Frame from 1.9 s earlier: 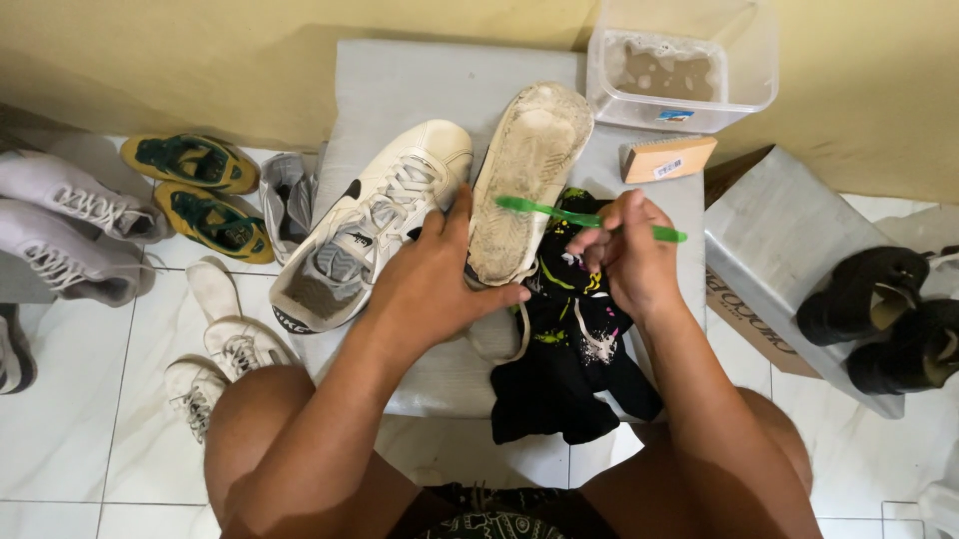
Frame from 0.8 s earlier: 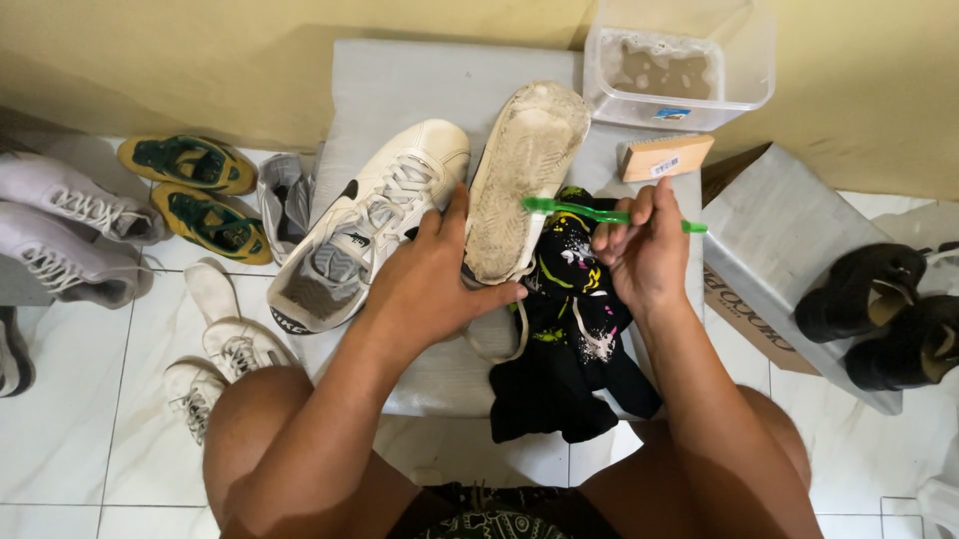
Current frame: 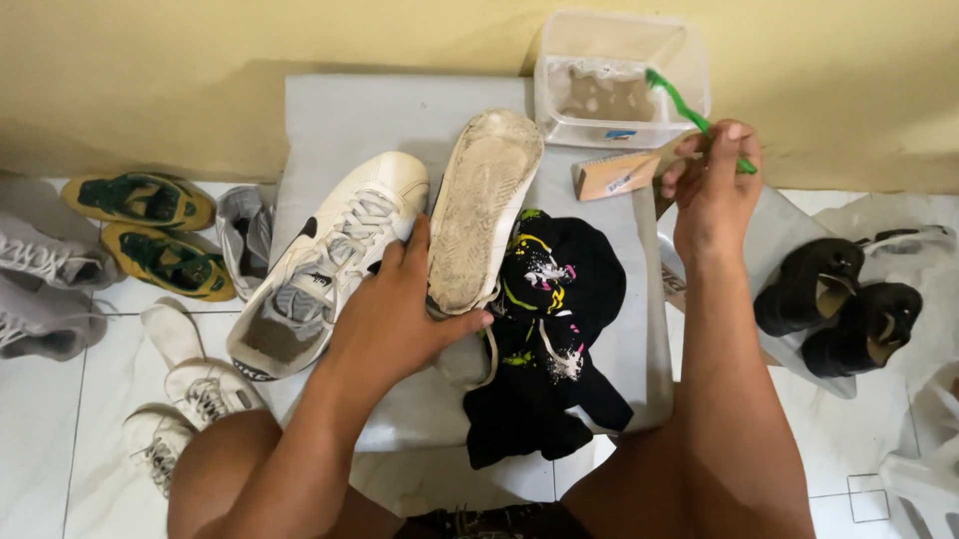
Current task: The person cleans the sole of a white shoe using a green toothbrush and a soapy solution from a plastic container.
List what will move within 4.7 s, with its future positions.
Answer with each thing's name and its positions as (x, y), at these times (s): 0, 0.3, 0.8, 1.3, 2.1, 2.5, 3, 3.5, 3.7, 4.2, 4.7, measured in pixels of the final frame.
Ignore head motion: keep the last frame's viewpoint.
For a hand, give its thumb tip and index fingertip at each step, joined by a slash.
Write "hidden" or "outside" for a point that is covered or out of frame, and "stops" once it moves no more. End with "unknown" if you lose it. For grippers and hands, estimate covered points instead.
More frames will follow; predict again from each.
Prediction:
green toothbrush: (698, 120) (685, 113) (683, 123) (640, 69) (592, 98) (619, 78) (591, 98) (596, 79) (640, 68) (611, 169) (517, 254)
white Nike sneaker with black swoosh: (481, 211) (483, 211) (483, 213) (483, 212) (477, 215) (475, 216) (477, 222) (475, 220) (476, 224) (488, 242) (482, 266)
left hand: (494, 317)/(421, 220) (494, 314)/(423, 219) (492, 317)/(423, 219) (497, 315)/(425, 214) (489, 321)/(418, 218) (487, 321)/(415, 216) (490, 325)/(417, 227) (485, 323)/(417, 226) (487, 325)/(416, 226) (500, 342)/(427, 239) (501, 367)/(431, 251)
right hand: (737, 130)/(716, 126) (726, 130)/(704, 109) (761, 137)/(723, 126) (727, 114)/(731, 109) (623, 109)/(639, 122) (675, 43)/(662, 71) (625, 112)/(631, 106) (630, 86)/(633, 80) (684, 68)/(681, 63) (668, 202)/(647, 172) (565, 274)/(541, 257)

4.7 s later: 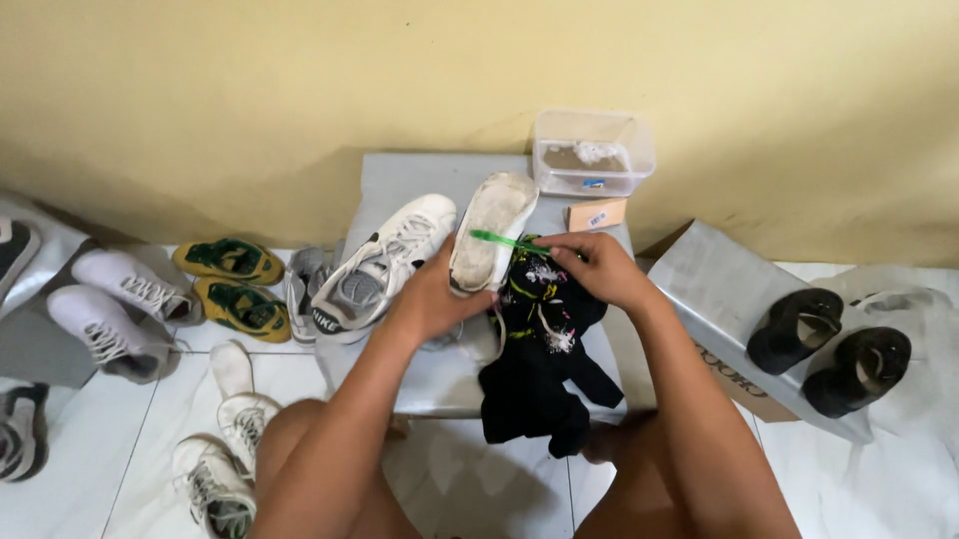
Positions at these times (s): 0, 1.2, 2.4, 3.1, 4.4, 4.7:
green toothbrush: (518, 243) (636, 165) (634, 166) (576, 259) (553, 238) (545, 243)
right hand: (554, 255)/(535, 244) (649, 184)/(665, 159) (656, 171)/(655, 172) (600, 292)/(603, 281) (573, 288)/(579, 283) (573, 270)/(576, 281)

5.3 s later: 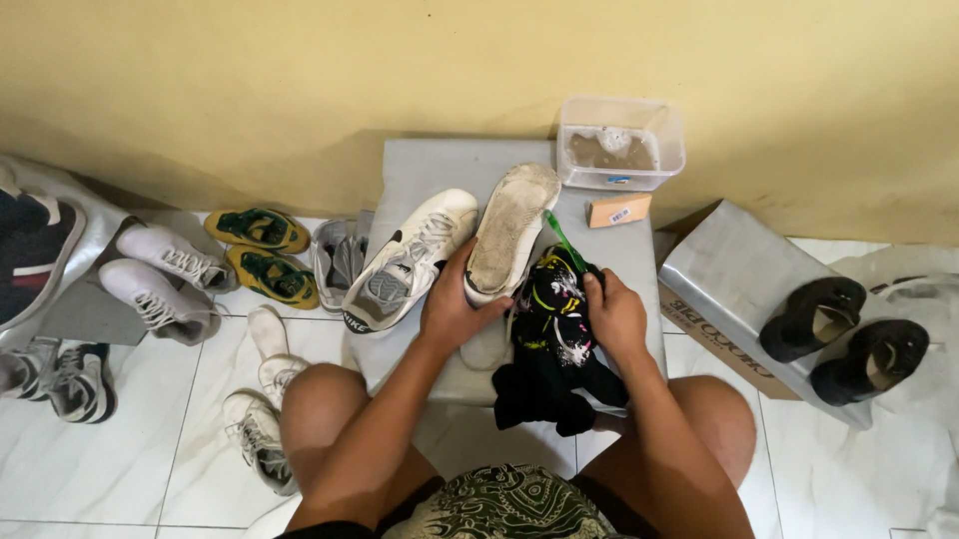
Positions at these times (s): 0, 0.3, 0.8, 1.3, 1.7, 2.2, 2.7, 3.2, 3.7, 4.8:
green toothbrush: (565, 241) (583, 234) (592, 233) (610, 221) (654, 190) (547, 219) (553, 222) (580, 256) (577, 255) (573, 243)
right hand: (588, 276)/(597, 281) (593, 284)/(605, 268) (591, 268)/(596, 291) (613, 256)/(610, 254) (643, 233)/(630, 225) (575, 244)/(557, 224) (584, 245)/(568, 228) (604, 296)/(594, 274) (607, 280)/(607, 274) (605, 286)/(602, 270)

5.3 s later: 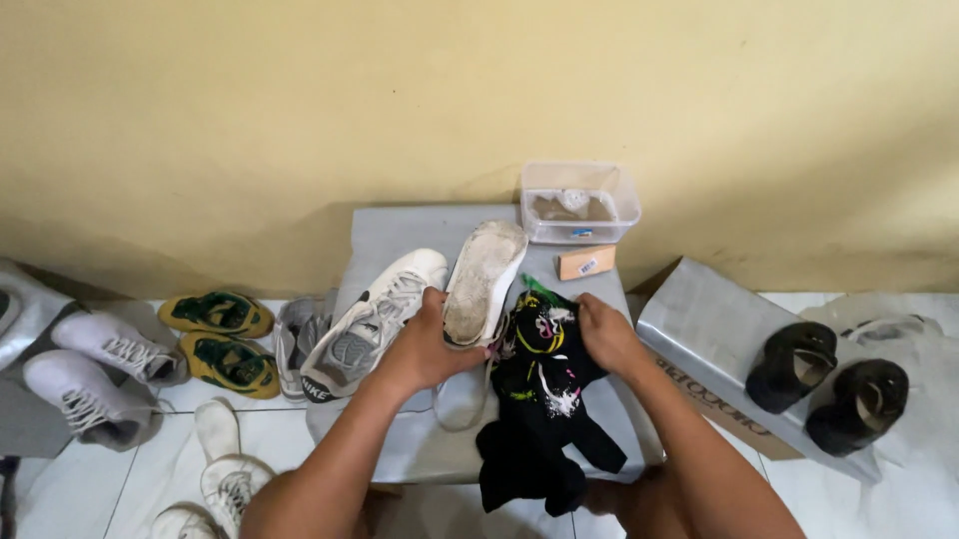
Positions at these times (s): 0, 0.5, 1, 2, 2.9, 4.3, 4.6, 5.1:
green toothbrush: (547, 292) (520, 283) (525, 263) (517, 272) (506, 298) (508, 293) (516, 275) (501, 305)
left hand: (490, 355)/(450, 308) (485, 345)/(446, 293) (487, 340)/(448, 283) (494, 345)/(453, 284) (496, 340)/(454, 281) (518, 406)/(582, 414) (485, 312)/(462, 255) (492, 327)/(440, 254)
right hand: (578, 307)/(573, 304) (548, 303)/(534, 284) (546, 286)/(538, 268) (542, 288)/(534, 280) (526, 308)/(523, 298) (530, 300)/(525, 292) (540, 288)/(530, 277) (525, 302)/(515, 296)

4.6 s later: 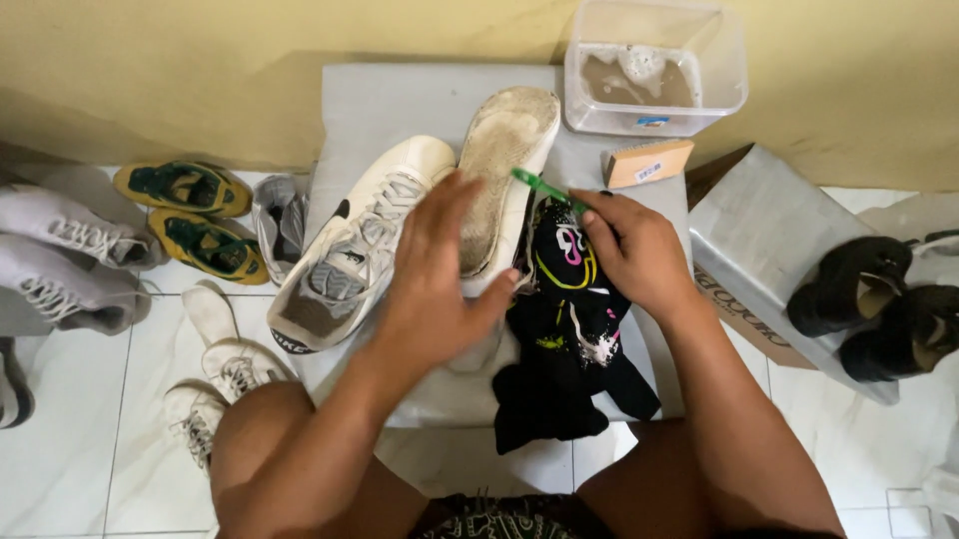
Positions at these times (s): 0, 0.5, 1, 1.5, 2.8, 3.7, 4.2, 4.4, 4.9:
green toothbrush: (553, 192) (530, 237) (541, 219) (544, 247) (538, 242) (559, 174) (559, 185) (563, 195) (574, 204)
left hand: (513, 272)/(482, 181) (518, 278)/(447, 164) (542, 299)/(458, 176) (542, 302)/(471, 189) (550, 302)/(473, 182) (550, 306)/(473, 184) (542, 297)/(460, 182) (528, 305)/(491, 210) (512, 306)/(492, 262)
right hand: (586, 216)/(572, 194) (565, 237)/(550, 225) (573, 214)/(563, 219) (557, 233)/(559, 239) (541, 235)/(549, 233) (601, 192)/(589, 177) (597, 198)/(581, 185) (600, 206)/(589, 192) (600, 212)/(599, 201)

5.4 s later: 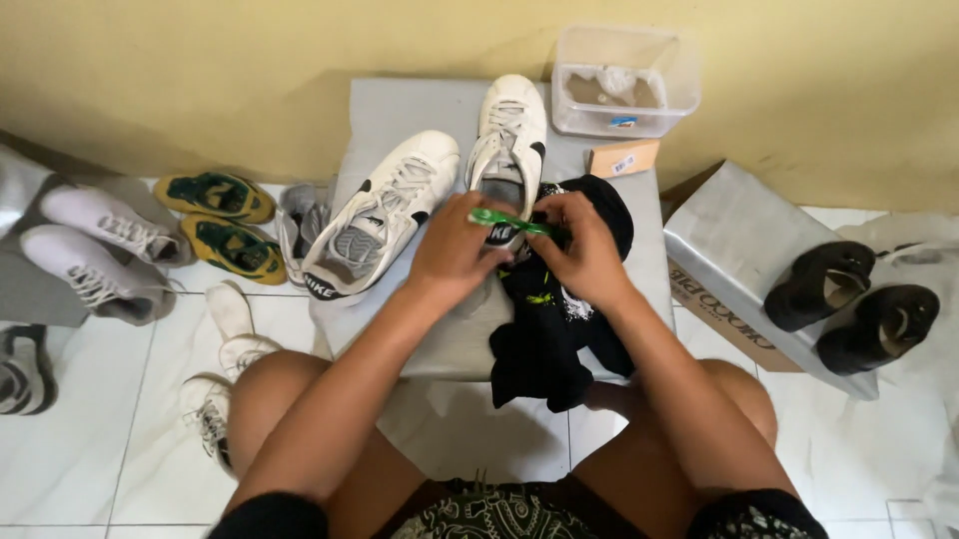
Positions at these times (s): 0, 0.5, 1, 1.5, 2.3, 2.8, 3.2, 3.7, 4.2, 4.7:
green toothbrush: (514, 223) (532, 221) (519, 232) (491, 198) (382, 117) (565, 203) (543, 209) (521, 217) (541, 186) (537, 194)
white Nike sneaker with black swoosh: (508, 154) (510, 151) (510, 151) (502, 148) (426, 100) (435, 95) stops
white Nike sneaker with black swoosh: (381, 214) (381, 214) (398, 229) (397, 263) (407, 268) (454, 223) (498, 210) (495, 202) stops
left hand: (510, 258)/(513, 217) (487, 232)/(482, 182) (380, 311)/(383, 280) (367, 356)/(387, 319) (364, 340)/(383, 317) (421, 285)/(412, 260) (484, 259)/(465, 253) (483, 253)/(464, 248) (483, 253)/(474, 241) (481, 252)/(475, 241)
right hand: (531, 235)/(538, 206) (542, 238)/(542, 217) (536, 253)/(538, 208) (511, 210)/(513, 178) (400, 142)/(392, 116) (562, 250)/(571, 197) (570, 219)/(564, 212) (543, 226)/(538, 220) (568, 198)/(562, 195) (567, 201)/(563, 199)

